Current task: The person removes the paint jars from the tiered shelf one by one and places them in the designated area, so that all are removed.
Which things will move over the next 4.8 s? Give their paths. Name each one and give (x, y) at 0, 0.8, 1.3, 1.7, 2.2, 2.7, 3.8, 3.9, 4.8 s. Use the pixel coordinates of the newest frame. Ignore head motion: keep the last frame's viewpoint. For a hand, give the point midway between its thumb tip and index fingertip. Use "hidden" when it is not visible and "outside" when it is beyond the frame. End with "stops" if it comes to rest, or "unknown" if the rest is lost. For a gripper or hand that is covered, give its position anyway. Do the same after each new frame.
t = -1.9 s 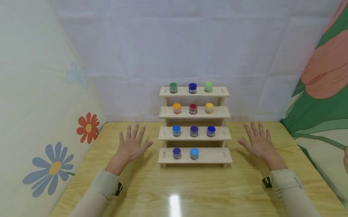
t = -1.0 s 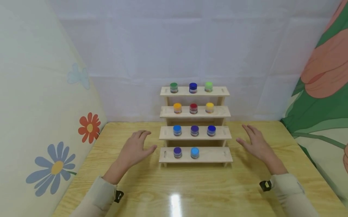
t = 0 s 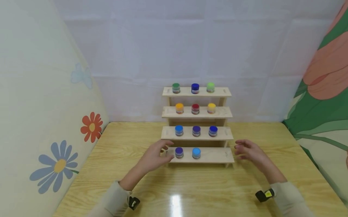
purple-lidded paint jar: (179, 153) (179, 153) (179, 152) (179, 153) (175, 152) (164, 151) (152, 143) (152, 142) (152, 137)
left hand: (163, 149) (169, 150) (170, 151) (170, 151) (166, 151) (156, 150) (143, 141) (143, 140) (143, 134)
right hand: (224, 144) (220, 147) (219, 148) (218, 150) stops

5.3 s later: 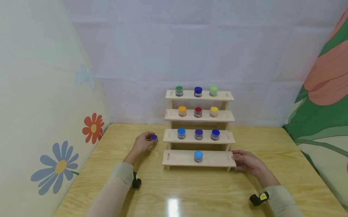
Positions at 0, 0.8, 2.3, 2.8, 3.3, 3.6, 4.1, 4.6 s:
light blue-lidded paint jar: (198, 156) (198, 156) (198, 156) (198, 156) (198, 156) (198, 156) (190, 155) (172, 154)
left hand: (145, 136) (146, 135) (183, 150) (188, 153) (188, 154) (189, 155) (181, 154) (164, 152)

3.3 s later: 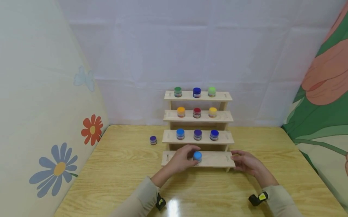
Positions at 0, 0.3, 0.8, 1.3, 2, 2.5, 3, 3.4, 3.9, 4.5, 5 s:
light blue-lidded paint jar: (197, 157) (198, 157) (189, 156) (171, 155) (149, 146) (144, 142) stops
left hand: (188, 154) (188, 155) (180, 155) (163, 153) (140, 144) (136, 140) (136, 138) (136, 137) (136, 138) (136, 134) (145, 129)

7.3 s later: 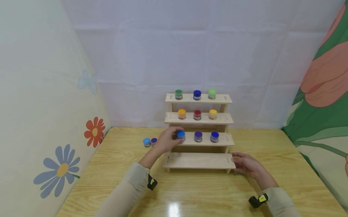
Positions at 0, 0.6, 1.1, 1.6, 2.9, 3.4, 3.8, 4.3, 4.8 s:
medium blue-lidded paint jar: (181, 136) (169, 135) (153, 135) (143, 138) (138, 141) stops
left hand: (172, 134) (161, 134) (145, 133) (135, 136) (129, 139) (129, 140) (130, 140) (132, 131) (150, 128)

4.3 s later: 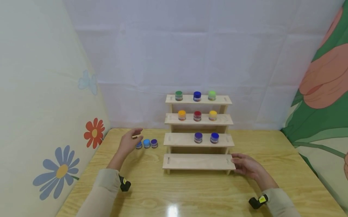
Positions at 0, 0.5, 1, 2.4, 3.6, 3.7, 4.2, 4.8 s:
purple-lidded paint jar: (198, 137) (198, 137) (198, 137) (198, 137) (197, 138) (196, 138) (187, 138) (169, 138)
left hand: (132, 132) (150, 129) (166, 131) (187, 136) (187, 137) (187, 137) (177, 137) (160, 136)

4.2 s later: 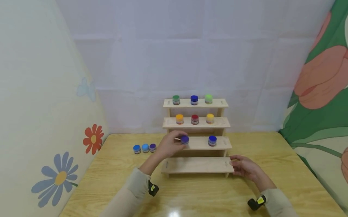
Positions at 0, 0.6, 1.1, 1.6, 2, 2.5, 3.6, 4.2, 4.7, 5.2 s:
purple-lidded paint jar: (185, 141) (167, 141) (156, 143) (150, 146) (150, 150) (151, 154) (153, 157) stops
left hand: (175, 140) (158, 139) (147, 142) (142, 145) (141, 148) (143, 152) (144, 156) (147, 141) (169, 138) (185, 137)

